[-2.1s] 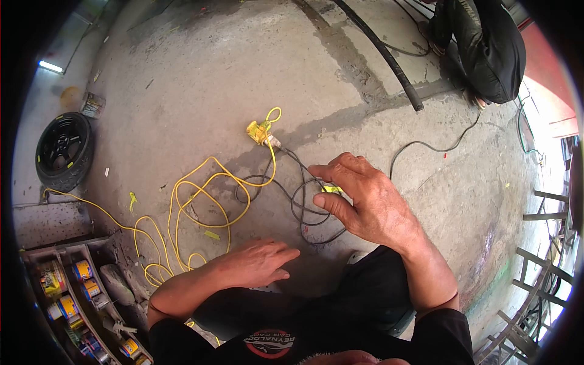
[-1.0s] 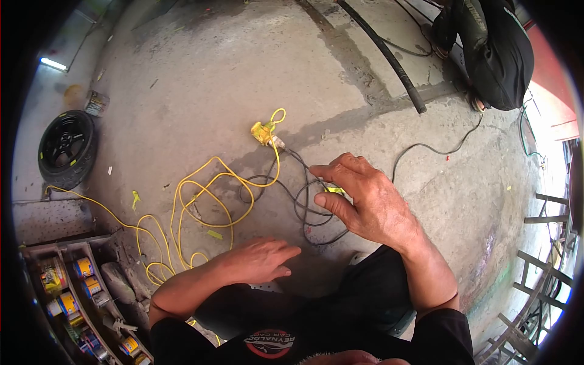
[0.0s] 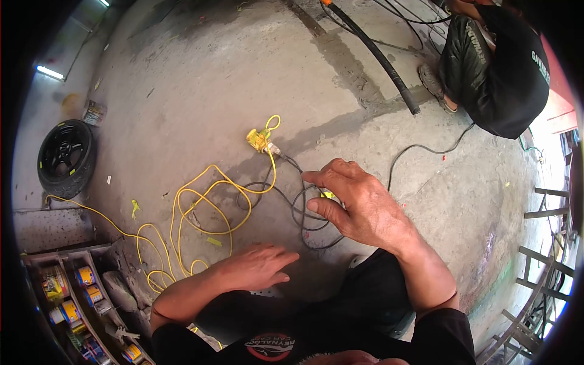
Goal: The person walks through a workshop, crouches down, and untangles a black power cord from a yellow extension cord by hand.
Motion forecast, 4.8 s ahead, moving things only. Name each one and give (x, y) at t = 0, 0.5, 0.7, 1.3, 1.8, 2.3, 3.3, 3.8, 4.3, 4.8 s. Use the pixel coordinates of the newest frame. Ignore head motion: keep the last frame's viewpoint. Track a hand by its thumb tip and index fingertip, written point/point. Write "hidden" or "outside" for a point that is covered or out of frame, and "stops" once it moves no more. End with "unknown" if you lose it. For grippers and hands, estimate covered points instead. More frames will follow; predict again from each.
left hand: (286, 281)/(294, 256) (286, 281)/(294, 256) (286, 280)/(293, 256) (277, 283)/(283, 259) stops
right hand: (310, 207)/(308, 176) (311, 208)/(305, 178) (300, 211)/(295, 181) (278, 215)/(271, 185) (279, 210)/(272, 183) (286, 210)/(279, 182) (286, 213)/(279, 184) (286, 211)/(279, 184) (283, 214)/(277, 185) (283, 216)/(277, 186)

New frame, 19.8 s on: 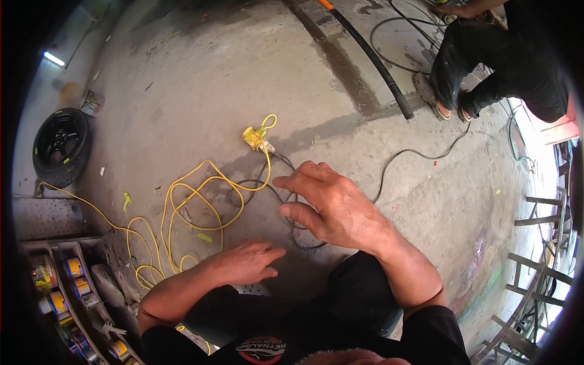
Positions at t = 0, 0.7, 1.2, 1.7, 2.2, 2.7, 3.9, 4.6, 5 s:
right hand: (284, 212)/(278, 182) (287, 211)/(280, 182) (291, 213)/(284, 182) (295, 214)/(288, 184) (295, 210)/(288, 183) (281, 214)/(281, 187) (303, 214)/(298, 185) stops

